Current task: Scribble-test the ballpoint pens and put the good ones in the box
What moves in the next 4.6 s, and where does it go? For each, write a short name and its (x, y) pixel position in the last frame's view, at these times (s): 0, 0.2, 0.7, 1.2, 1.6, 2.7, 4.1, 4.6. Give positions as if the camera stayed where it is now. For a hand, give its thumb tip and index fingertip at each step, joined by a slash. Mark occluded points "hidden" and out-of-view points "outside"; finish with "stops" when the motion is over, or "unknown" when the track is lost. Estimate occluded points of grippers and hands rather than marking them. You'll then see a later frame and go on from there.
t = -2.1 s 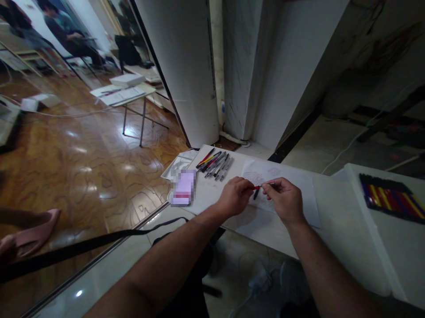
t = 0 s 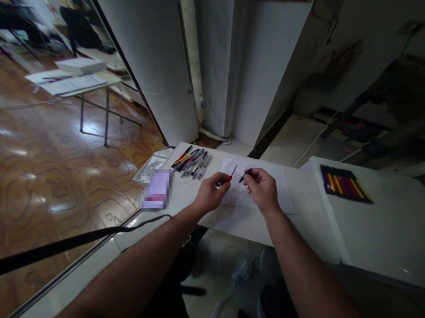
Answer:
black pen grip section: (244, 177) (241, 177) (241, 177) (241, 177) (247, 174) (257, 171) (240, 180) hidden
right hand: (245, 175)/(245, 172) (243, 176)/(242, 173) (241, 178)/(240, 175) (240, 178)/(240, 176) (249, 173)/(249, 171) (260, 170)/(262, 168) (241, 179)/(244, 176) (241, 179)/(244, 178)

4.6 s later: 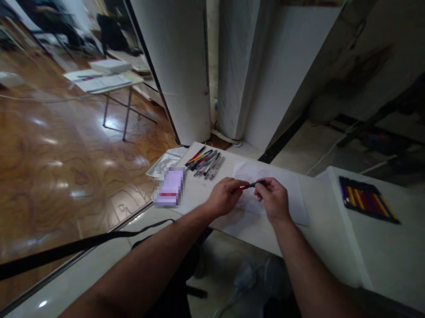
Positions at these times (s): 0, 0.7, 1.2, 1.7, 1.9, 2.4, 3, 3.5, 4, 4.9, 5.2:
red ballpoint pen: (247, 186) (249, 187) (248, 190) (248, 192) (249, 191) (250, 192) (249, 194) (249, 195) (248, 191) stops
right hand: (256, 183)/(259, 182) (259, 185)/(260, 181) (257, 189)/(259, 186) (257, 189)/(260, 193) (256, 188)/(260, 195) (258, 192)/(260, 189) (258, 195)/(260, 194) (258, 195)/(261, 196) (257, 192)/(258, 192) stops

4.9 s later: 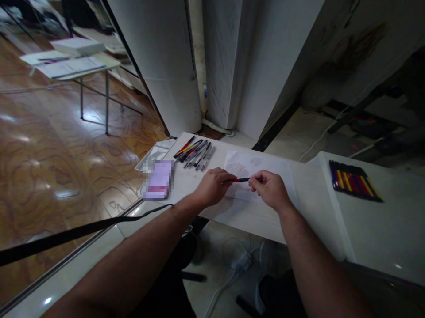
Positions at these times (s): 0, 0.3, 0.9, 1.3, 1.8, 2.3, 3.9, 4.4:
red ballpoint pen: (238, 179) (238, 180) (239, 174) (243, 175) (243, 176) (243, 176) (254, 174) (254, 178)
right hand: (248, 180)/(250, 182) (248, 180)/(249, 179) (256, 170)/(257, 169) (252, 171)/(252, 172) (251, 172)/(251, 174) (251, 171)/(251, 173) (242, 175)/(240, 174) (242, 179)/(241, 179)

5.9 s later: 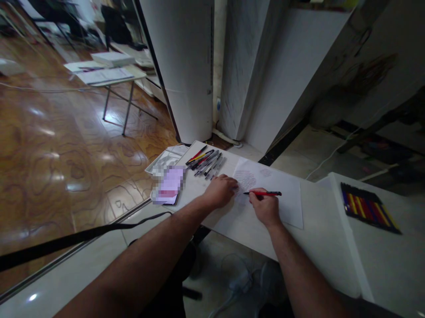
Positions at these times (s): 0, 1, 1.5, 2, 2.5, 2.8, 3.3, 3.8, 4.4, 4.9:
right hand: (251, 193)/(250, 193) (251, 192)/(250, 192) (250, 193)/(249, 193) (252, 192)/(251, 192) (252, 195)/(253, 197) (254, 192)/(253, 190) (264, 190)/(261, 178) (266, 186)/(264, 176) (265, 187)/(263, 180) (261, 188)/(267, 188)

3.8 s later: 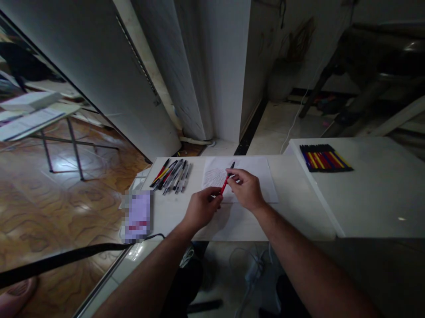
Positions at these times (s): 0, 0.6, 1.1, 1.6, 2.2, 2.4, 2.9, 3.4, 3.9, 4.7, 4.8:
red ballpoint pen: (226, 181) (225, 183) (227, 180) (234, 177) (271, 168) (303, 169) (344, 157) (342, 155) (343, 156) (343, 157) hidden
left hand: (223, 197)/(223, 192) (222, 197)/(223, 192) (226, 197)/(221, 195) (235, 198)/(232, 193) (245, 197)/(245, 193) (250, 196)/(248, 192) (253, 196)/(247, 192) (252, 196)/(246, 192) (252, 195)/(247, 192) (252, 203)/(250, 196) (251, 204)/(250, 197)
right hand: (230, 179)/(226, 170) (228, 180)/(225, 174) (226, 183)/(233, 179) (233, 190)/(236, 187) (275, 183)/(275, 178) (308, 181)/(307, 177) (350, 166)/(348, 163) (349, 159)/(348, 157) (349, 160)/(348, 158) (348, 157)/(347, 155) (333, 159)/(334, 157)

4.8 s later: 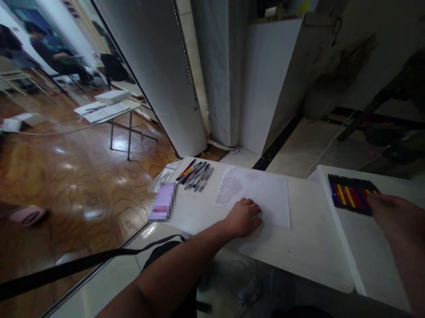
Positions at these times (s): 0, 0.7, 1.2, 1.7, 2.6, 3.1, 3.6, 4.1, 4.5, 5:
left hand: (260, 221)/(261, 214) (188, 174)/(189, 172) (185, 173)/(187, 174) (185, 171)/(188, 174) (186, 173)/(189, 175) (186, 173)/(190, 174) (187, 173)/(190, 177) (183, 172)/(187, 171) (181, 172)/(181, 173) (178, 170)/(179, 171)
right hand: (368, 199)/(371, 197) (262, 202)/(264, 201) (263, 201)/(265, 199) (259, 200)/(261, 199) stops

